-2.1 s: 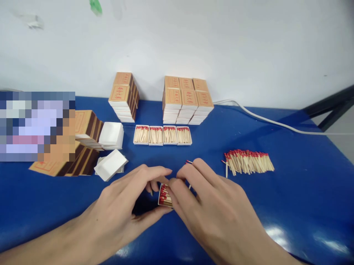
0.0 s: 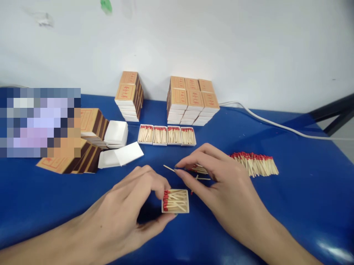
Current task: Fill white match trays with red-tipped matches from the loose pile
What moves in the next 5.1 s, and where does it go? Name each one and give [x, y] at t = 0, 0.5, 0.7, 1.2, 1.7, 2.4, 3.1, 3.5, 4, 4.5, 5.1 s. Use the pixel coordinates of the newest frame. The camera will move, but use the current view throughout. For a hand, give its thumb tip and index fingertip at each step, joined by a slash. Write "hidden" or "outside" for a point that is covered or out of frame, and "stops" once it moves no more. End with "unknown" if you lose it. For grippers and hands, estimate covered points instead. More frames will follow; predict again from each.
white tray filled with matches: [175, 201] [176, 203] [173, 196] [174, 199] [173, 200] [173, 194] [174, 195] [174, 193] [173, 188] [174, 190] [175, 192]
single wooden match: [171, 169] [171, 169] [179, 168] [178, 196] [175, 195] hidden hidden hidden hidden hidden hidden
small bunch of red-tipped matches: [199, 169] [199, 169] [199, 169] [199, 169] [199, 169] [199, 169] [202, 169] [196, 165] [191, 168] [177, 190] [175, 192]
left hand: [164, 204]/[161, 196] [163, 207]/[155, 208] [161, 200]/[155, 200] [164, 204]/[161, 200] [164, 203]/[169, 190] [163, 199]/[168, 180] [162, 198]/[167, 179] [162, 196]/[167, 176] [162, 191]/[166, 170] [165, 193]/[169, 173] [170, 198]/[175, 190]
right hand: [181, 167]/[177, 170] [179, 167]/[179, 173] [186, 168]/[184, 173] [193, 201]/[191, 211] [179, 193]/[179, 206] [203, 182]/[193, 176] [200, 182]/[200, 164] [199, 167]/[203, 175] [202, 168]/[200, 173] [184, 194]/[178, 203] [179, 198]/[178, 196]

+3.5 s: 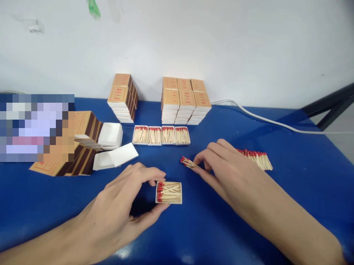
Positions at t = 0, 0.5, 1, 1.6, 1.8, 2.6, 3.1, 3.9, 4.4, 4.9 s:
white tray filled with matches: [169, 193] [168, 187] [168, 189] [168, 191] [168, 191] [168, 188] [168, 190] [168, 189] [174, 181] [174, 179]
small bunch of red-tipped matches: [189, 163] [184, 167] [170, 189] [167, 190] hidden hidden hidden hidden hidden hidden
few red-tipped matches: hidden hidden [184, 165] [184, 165] [184, 165] [183, 170] [170, 186] [169, 188] hidden hidden
left hand: [157, 196]/[162, 176] [157, 191]/[160, 170] [160, 192]/[163, 173] [165, 198]/[169, 189] [162, 195]/[170, 191] [163, 195]/[166, 182] [165, 197]/[164, 163] [161, 195]/[168, 184] [162, 196]/[163, 169] [161, 196]/[161, 166]
right hand: [193, 166]/[198, 174] [196, 167]/[194, 171] [178, 193]/[173, 202] [173, 197]/[172, 196] [178, 195]/[177, 198] [191, 170]/[192, 177] [177, 185]/[177, 196] [175, 187]/[180, 198] [180, 188]/[171, 182] [178, 187]/[168, 177]

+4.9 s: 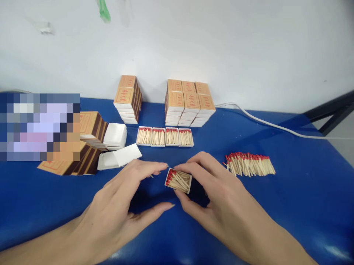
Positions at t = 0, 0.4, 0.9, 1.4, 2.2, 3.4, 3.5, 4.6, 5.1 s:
white tray filled with matches: [178, 180] [176, 186] [181, 177] [173, 187] [208, 151] [199, 136] stops
empty white match tray: [128, 155] [128, 155] [128, 155] [128, 155] [128, 155] [128, 155] [128, 155] [137, 168] [151, 209]
empty white match tray: [108, 160] [108, 160] [108, 160] [108, 160] [108, 160] [108, 160] [108, 160] [121, 173] [116, 172]
left hand: [166, 197]/[165, 167] [167, 195]/[165, 166] [166, 195]/[165, 167] [169, 199]/[169, 167] [159, 193]/[167, 165] [133, 179]/[136, 147] [131, 166]/[130, 142] [137, 170]/[138, 170] [164, 234]/[167, 206]
right hand: [182, 188]/[172, 178] [181, 189]/[173, 179] [176, 187]/[183, 173] [172, 200]/[169, 171] [207, 157]/[203, 144] [205, 149]/[200, 131] [213, 149]/[207, 132] [255, 124]/[253, 127] [202, 163]/[202, 168]

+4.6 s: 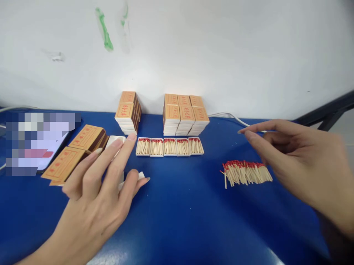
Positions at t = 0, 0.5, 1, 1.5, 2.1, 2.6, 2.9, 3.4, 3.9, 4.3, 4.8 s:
empty white match tray: [137, 179] [151, 222] [153, 200] [164, 210] stops
empty white match tray: [122, 184] [117, 184] [119, 175] [106, 182] stops
pair of red-tipped matches: hidden hidden hidden [226, 175] [221, 178] [216, 178] [210, 177] stops
red-tipped match: hidden hidden hidden hidden hidden hidden hidden [223, 176] [218, 176] [213, 179] [211, 179]
left hand: [137, 181]/[138, 181] [164, 248]/[167, 217] [154, 222]/[151, 193] [161, 212]/[165, 189] [159, 213]/[166, 190] [158, 211]/[167, 189] [155, 212]/[166, 189] [157, 211]/[166, 188] [160, 212]/[168, 189] [159, 212]/[168, 188] [156, 213]/[166, 190]
right hand: [247, 135]/[246, 137] [200, 172]/[200, 178] [225, 174]/[235, 185] [232, 175]/[238, 189] [231, 172]/[242, 183] [221, 176]/[227, 183] [212, 173]/[219, 183] [225, 173]/[234, 179] [220, 171]/[226, 181] [213, 171]/[219, 184] [233, 170]/[236, 177]

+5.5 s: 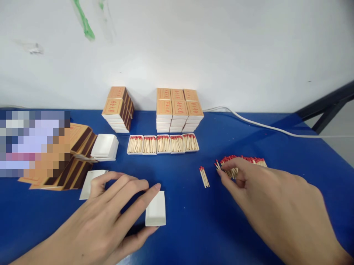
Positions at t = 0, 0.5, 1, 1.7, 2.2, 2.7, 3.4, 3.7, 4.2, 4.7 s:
red-tipped match: [220, 168] [210, 174] [210, 174] [206, 174] [206, 174] [206, 174] [206, 174] [206, 174] [206, 174] hidden
red-tipped match: hidden hidden hidden hidden [224, 169] [219, 171] [213, 176] [213, 177] [212, 177] [210, 176]
right hand: [231, 169]/[232, 180] [214, 173]/[220, 186] [215, 168]/[222, 181] [234, 166]/[238, 179] [234, 169]/[235, 180] [231, 169]/[230, 181] [215, 172]/[222, 182] [215, 170]/[222, 182] [216, 170]/[223, 181] [213, 171]/[218, 182]

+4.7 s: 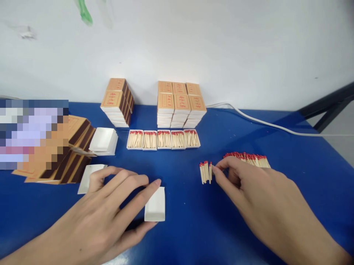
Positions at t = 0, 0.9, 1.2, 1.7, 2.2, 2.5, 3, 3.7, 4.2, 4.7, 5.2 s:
red-tipped match: hidden [211, 165] [210, 165] [210, 165] [210, 165] [210, 165] [208, 172] stops
red-tipped match: hidden hidden hidden [223, 167] [216, 165] [212, 164] [212, 172] [213, 179] stops
red-tipped match: hidden hidden hidden hidden hidden hidden hidden hidden [224, 164] [219, 165] [216, 175]
right hand: [214, 168]/[218, 178] [222, 171]/[224, 178] [233, 165]/[234, 171] [238, 167]/[235, 173] [222, 165]/[225, 171] [213, 162]/[220, 171] [214, 169]/[222, 181] [218, 165]/[220, 171] [234, 165]/[234, 172] [228, 165]/[228, 174] [228, 165]/[227, 167]

